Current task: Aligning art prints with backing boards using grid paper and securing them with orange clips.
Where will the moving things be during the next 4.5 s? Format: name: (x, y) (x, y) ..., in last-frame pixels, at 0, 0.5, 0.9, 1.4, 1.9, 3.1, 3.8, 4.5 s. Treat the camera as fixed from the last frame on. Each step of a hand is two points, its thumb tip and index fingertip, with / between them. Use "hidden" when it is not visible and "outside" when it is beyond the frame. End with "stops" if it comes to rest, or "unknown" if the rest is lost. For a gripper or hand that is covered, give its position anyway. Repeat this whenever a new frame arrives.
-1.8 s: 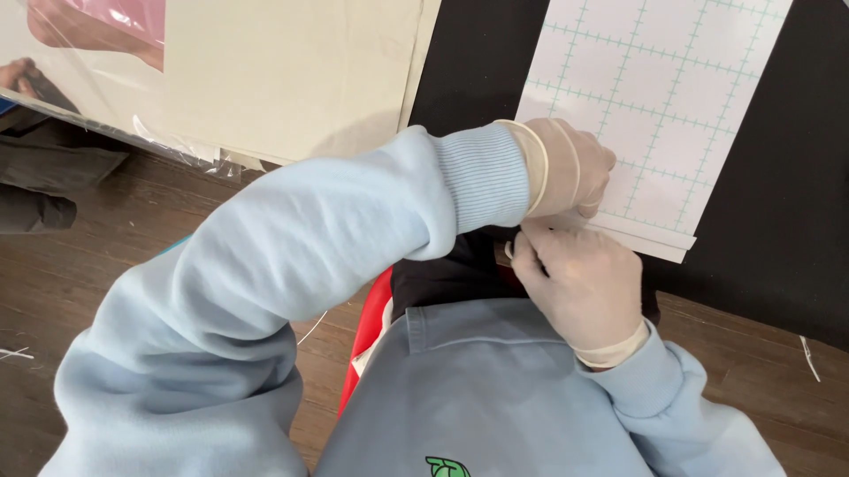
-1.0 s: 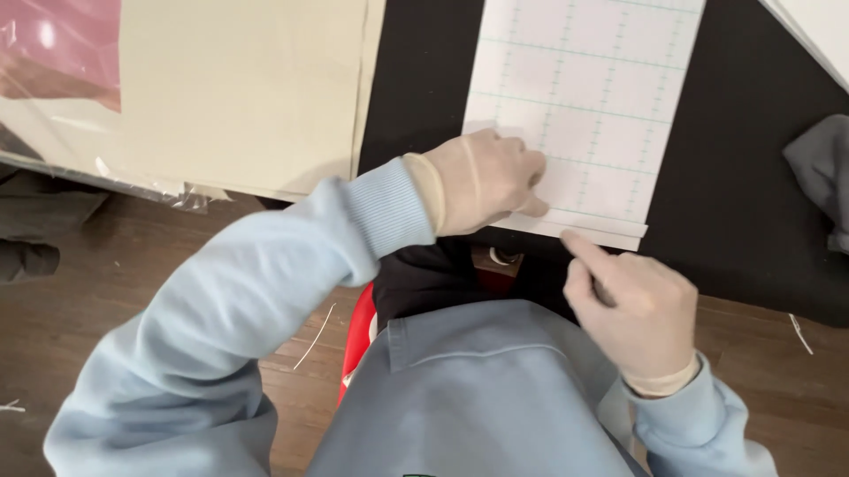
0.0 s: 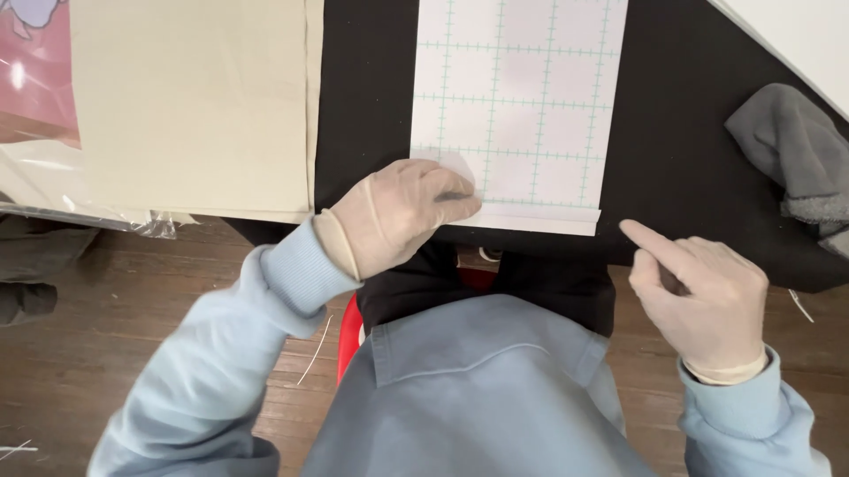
white backing board with green grid: (517, 90) (495, 94) (495, 94) (490, 99) (499, 53) outside outside (534, 111)
white rectangular board strip: hidden hidden hidden outside hidden outside (506, 218) (522, 223)
left hand: (434, 215)/(475, 202) (403, 248)/(392, 210) (401, 253)/(380, 207) (505, 321)/(495, 260) (439, 260)/(428, 195) (278, 77)/(280, 30) (421, 46)/outside (452, 186)/(426, 117)
right hand: (650, 243)/(630, 223) (606, 245)/(588, 228) (616, 246)/(599, 229) (532, 4)/outside outside (768, 68)/outside (569, 266)/(573, 204) (583, 273)/(585, 233)

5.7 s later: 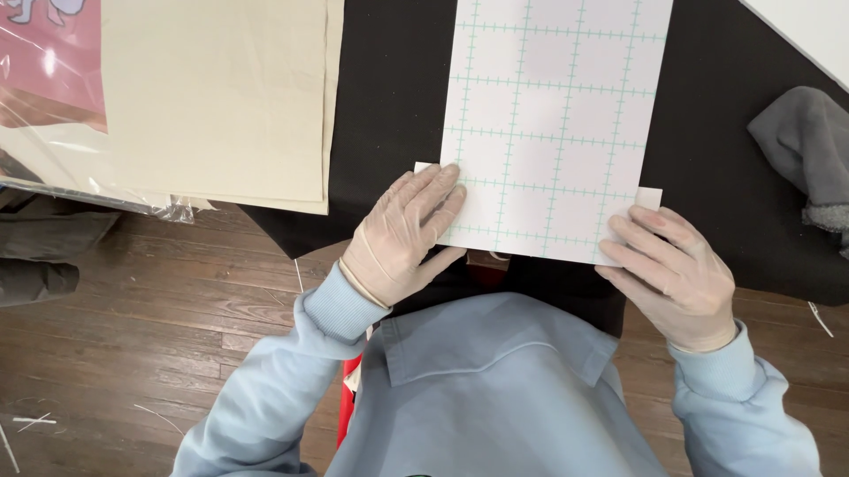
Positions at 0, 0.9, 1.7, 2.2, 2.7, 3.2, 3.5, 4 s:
white backing board with green grid: (552, 106) (524, 116) (546, 114) (526, 119) (520, 120) (526, 119) (520, 120) (331, 156)
left hand: (460, 247)/(460, 189) (455, 254)/(456, 192) (447, 253)/(456, 192) (450, 254)/(457, 192) (485, 248)/(477, 184) (485, 243)/(480, 185) (485, 245)/(479, 184) (487, 219)/(465, 198)
right hand: (599, 260)/(606, 239) (599, 265)/(605, 244) (609, 268)/(607, 245) (611, 268)/(610, 245) (520, 273)/(590, 230) (531, 261)/(592, 225) (539, 272)/(593, 227) (619, 256)/(625, 226)

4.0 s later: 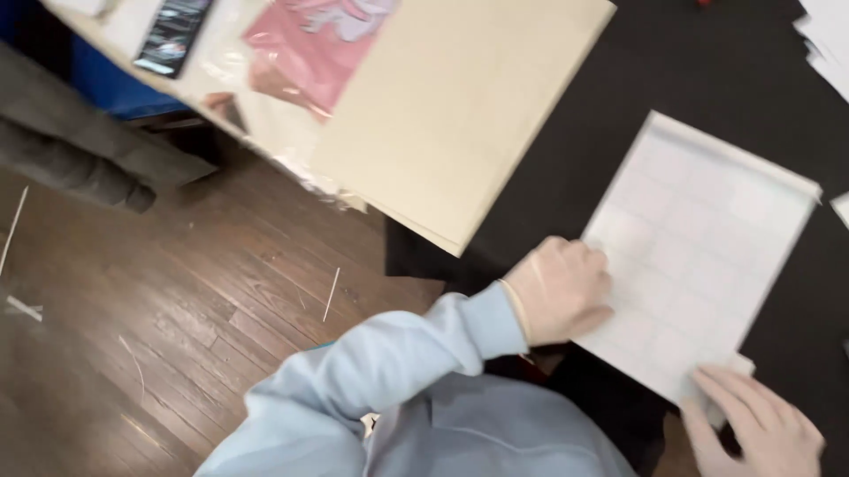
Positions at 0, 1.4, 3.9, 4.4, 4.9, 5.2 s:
pink print of two embracing figures: (325, 27) (325, 27) hidden outside outside (766, 274)
left hand: (607, 316)/(593, 291) (420, 316)/(417, 310) (393, 154)/(302, 66) (725, 192)/(756, 153) (831, 390)/outside (683, 258)/(680, 190)
right hand: (693, 403)/(708, 379) outside unknown

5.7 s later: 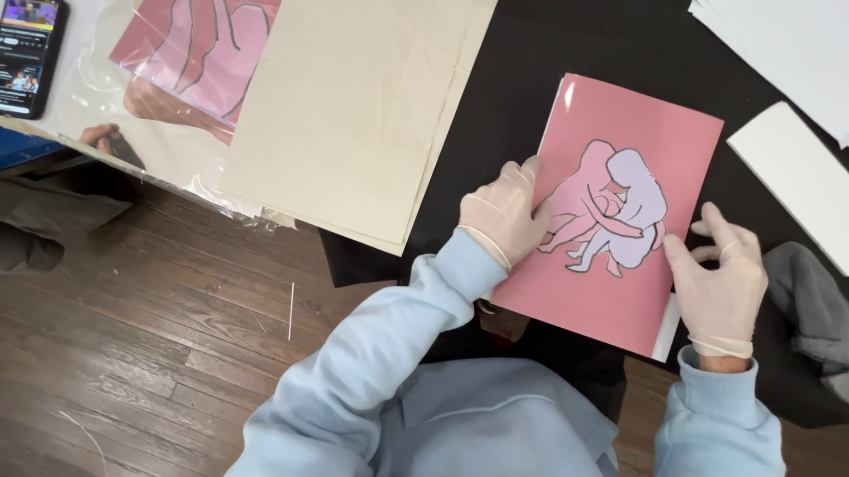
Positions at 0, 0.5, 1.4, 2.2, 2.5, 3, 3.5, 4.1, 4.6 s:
left hand: (546, 202)/(532, 156) (491, 319)/(542, 255) (499, 308)/(534, 241) (508, 297)/(541, 240) (506, 297)/(538, 240) (501, 298)/(531, 241) (504, 294)/(535, 241) (503, 291)/(543, 240) (503, 290)/(545, 241)
right hand: (672, 240)/(709, 205) (632, 348)/(651, 302) (636, 343)/(644, 303) (640, 341)/(646, 303) stops

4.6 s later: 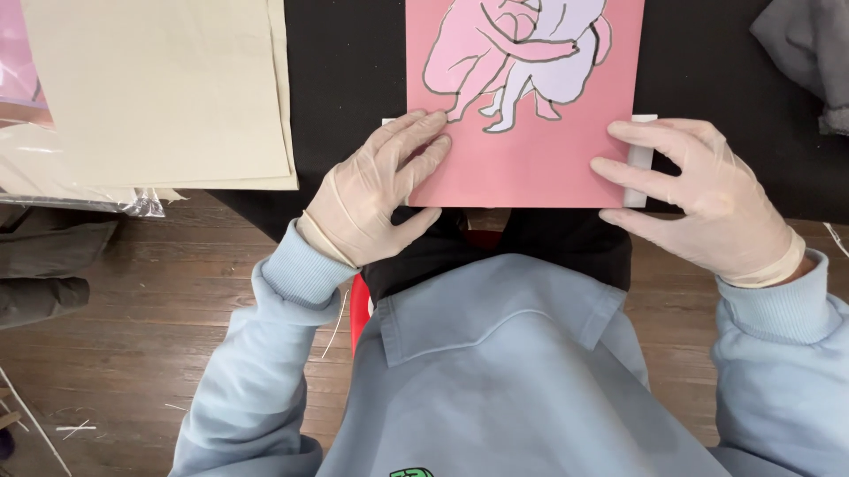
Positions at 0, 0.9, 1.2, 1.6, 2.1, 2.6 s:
pink print of two embracing figures: (523, 56) (521, 60) (519, 60) (522, 60) (519, 72) (521, 76)

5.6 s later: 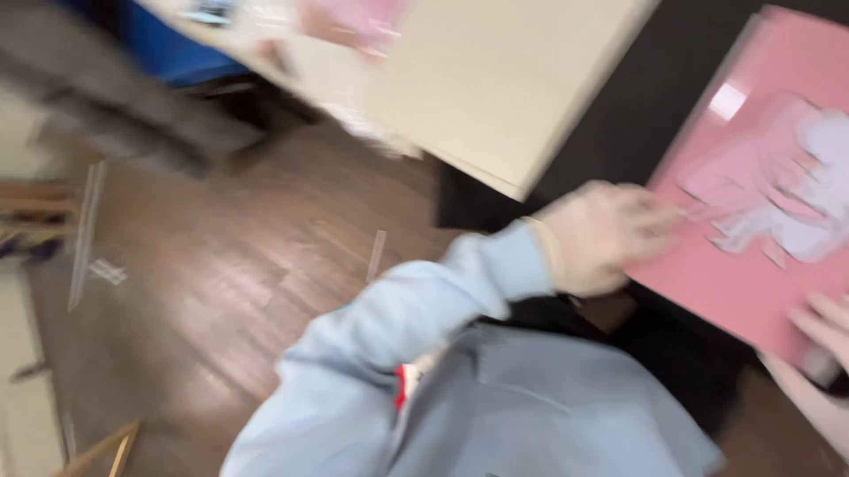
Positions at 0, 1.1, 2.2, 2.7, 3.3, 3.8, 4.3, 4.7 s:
pink print of two embracing figures: (763, 186) (789, 176) (771, 176) (795, 167) (753, 188) (776, 188) (773, 192) (782, 196)
left hand: (619, 271)/(673, 237) (648, 252)/(704, 223) (659, 217)/(701, 204) (659, 230)/(724, 220) (685, 239)/(722, 214) (661, 244)/(745, 168) (731, 160)/(752, 76) (728, 166)/(749, 83)

